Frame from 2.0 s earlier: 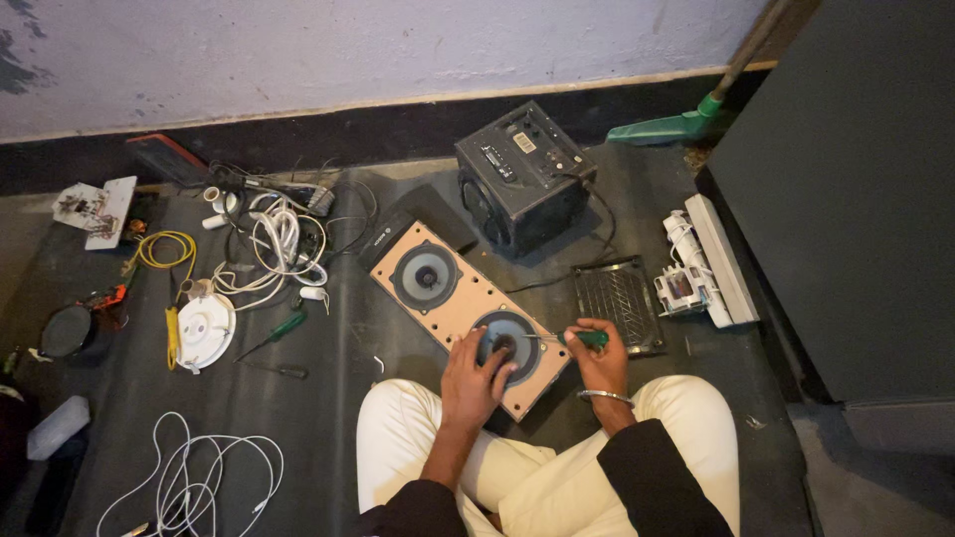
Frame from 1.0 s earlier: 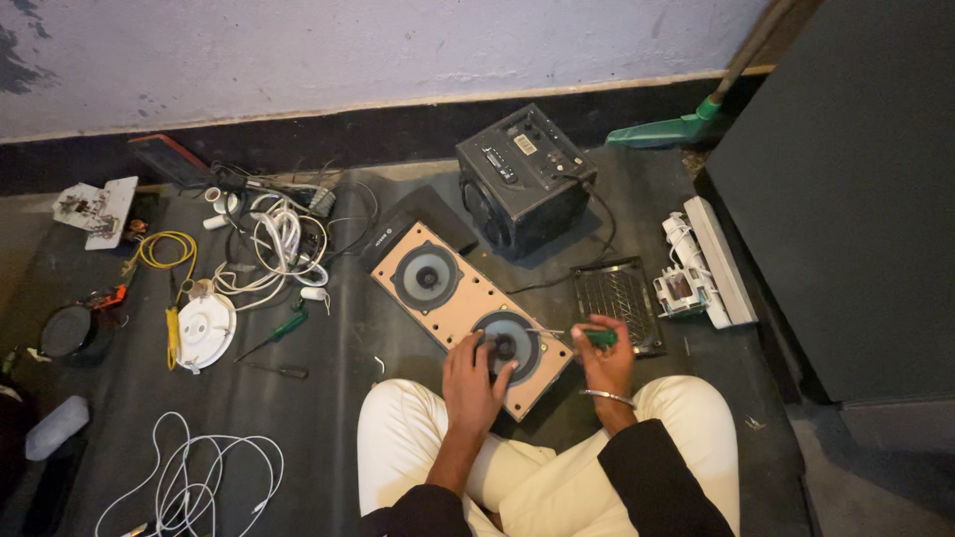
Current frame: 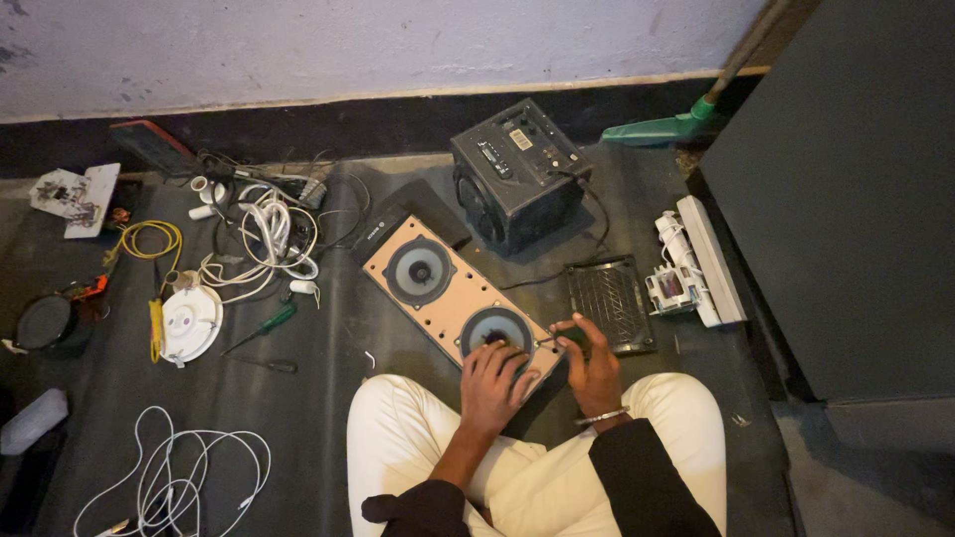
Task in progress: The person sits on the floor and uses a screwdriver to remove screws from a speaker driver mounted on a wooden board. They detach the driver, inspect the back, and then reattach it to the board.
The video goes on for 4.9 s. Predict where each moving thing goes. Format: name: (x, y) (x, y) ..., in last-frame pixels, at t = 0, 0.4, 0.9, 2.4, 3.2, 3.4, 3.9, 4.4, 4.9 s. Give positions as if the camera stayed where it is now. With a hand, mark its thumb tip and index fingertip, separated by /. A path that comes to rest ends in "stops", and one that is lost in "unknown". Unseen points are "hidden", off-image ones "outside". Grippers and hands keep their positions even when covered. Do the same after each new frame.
green-handled screwdriver: (560, 337) (553, 337) (540, 340) stops
left hand: (536, 372)/(523, 355) (535, 370)/(523, 356) (542, 348)/(535, 334) (545, 352)/(538, 338) (542, 358)/(535, 339) (544, 357)/(537, 342) (544, 350)/(535, 336) stops
right hand: (566, 341)/(577, 315) (563, 340)/(559, 316) (562, 353)/(538, 320) (541, 338)/(543, 321) (543, 344)/(534, 322) (535, 344)/(540, 324) (553, 338)/(543, 324) (543, 334)/(551, 326) (541, 347)/(545, 334)

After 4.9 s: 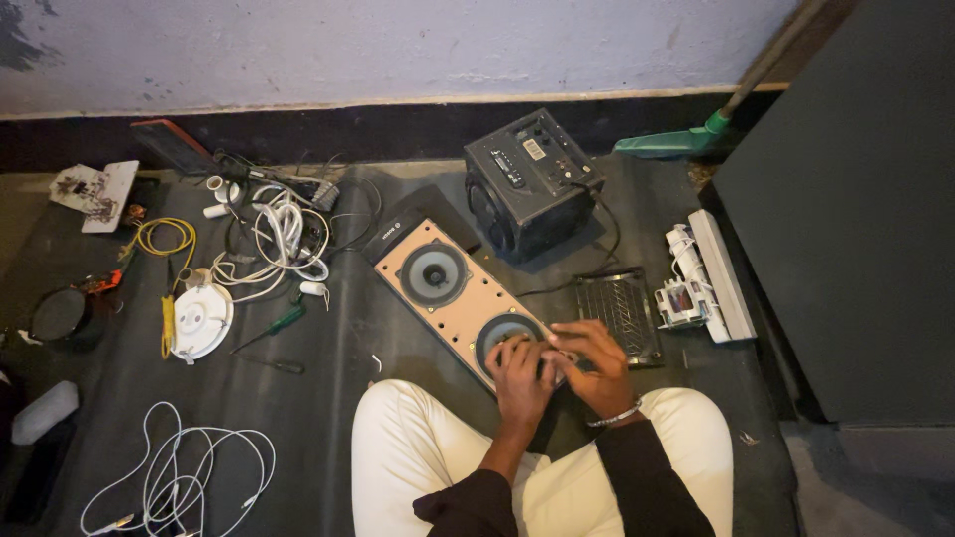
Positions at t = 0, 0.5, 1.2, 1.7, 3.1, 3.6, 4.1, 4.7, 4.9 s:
right hand: (553, 355)/(557, 342) (567, 340)/(565, 326) (570, 341)/(563, 324) (566, 340)/(564, 330) (573, 338)/(563, 329) (562, 340)/(570, 332) (552, 346)/(564, 337) (546, 352)/(558, 338) (563, 346)/(561, 330)

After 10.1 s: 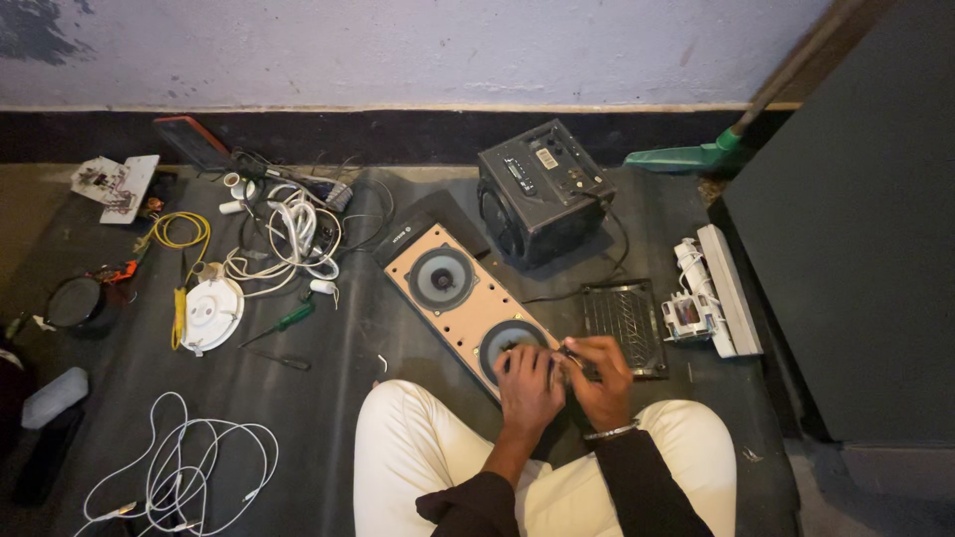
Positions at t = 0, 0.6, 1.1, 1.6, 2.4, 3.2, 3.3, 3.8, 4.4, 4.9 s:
green-handled screwdriver: (566, 351) (588, 340) (594, 333) (565, 370) (562, 374) (553, 363) (554, 357) (534, 364) (519, 370) (509, 377)
left hand: (558, 366)/(551, 354) (546, 356)/(537, 349) (510, 354)/(506, 349) (480, 360)/(478, 353) (450, 367)/(456, 364) (469, 370)/(467, 371) (463, 372)/(461, 373) (500, 374)/(502, 369) stops
right hand: (561, 357)/(571, 337) (601, 342)/(621, 320) (596, 333)/(615, 311) (574, 348)/(579, 327) (560, 348)/(560, 331) (561, 350)/(570, 327) (562, 348)/(572, 324) (537, 370)/(545, 348) (523, 379)/(529, 359) (520, 387)/(518, 366)

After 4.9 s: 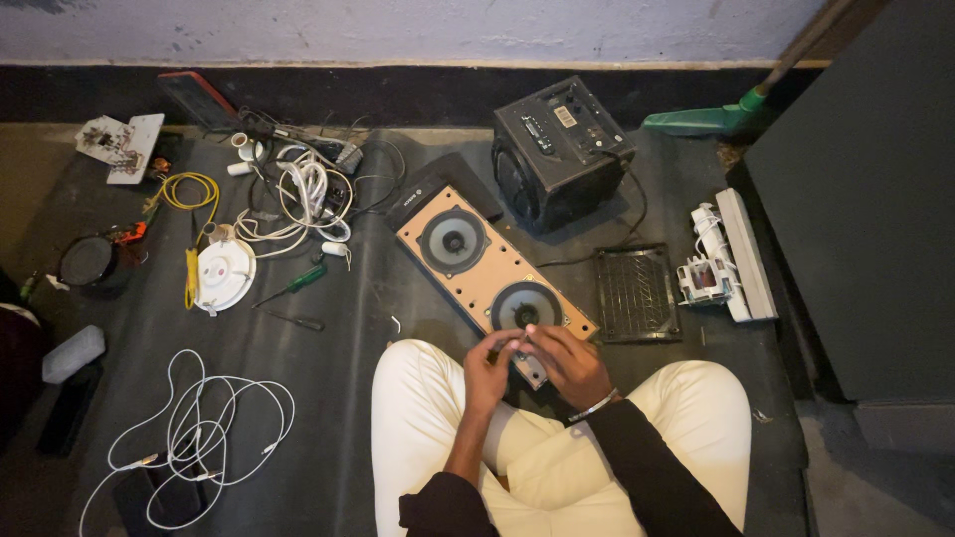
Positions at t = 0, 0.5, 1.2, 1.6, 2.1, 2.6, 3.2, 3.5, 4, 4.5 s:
green-handled screwdriver: (522, 340) (516, 347) (504, 355) (503, 357) (502, 357) (500, 360) (500, 360) stops
left hand: (514, 342)/(517, 334) (512, 354)/(523, 340) (511, 363)/(509, 354) (515, 362)/(507, 353) (514, 361)/(504, 355) (511, 360)/(502, 354) (516, 361)/(504, 357) (515, 365)/(507, 350) (511, 367)/(505, 347) (517, 355)/(503, 356)
right hand: (533, 351)/(532, 329) (520, 358)/(520, 338) (511, 367)/(508, 350) (521, 371)/(511, 354) (512, 373)/(509, 348) (515, 366)/(510, 354) (500, 364)/(510, 357) (513, 369)/(507, 361) (503, 369)/(506, 345) (520, 369)/(497, 352)

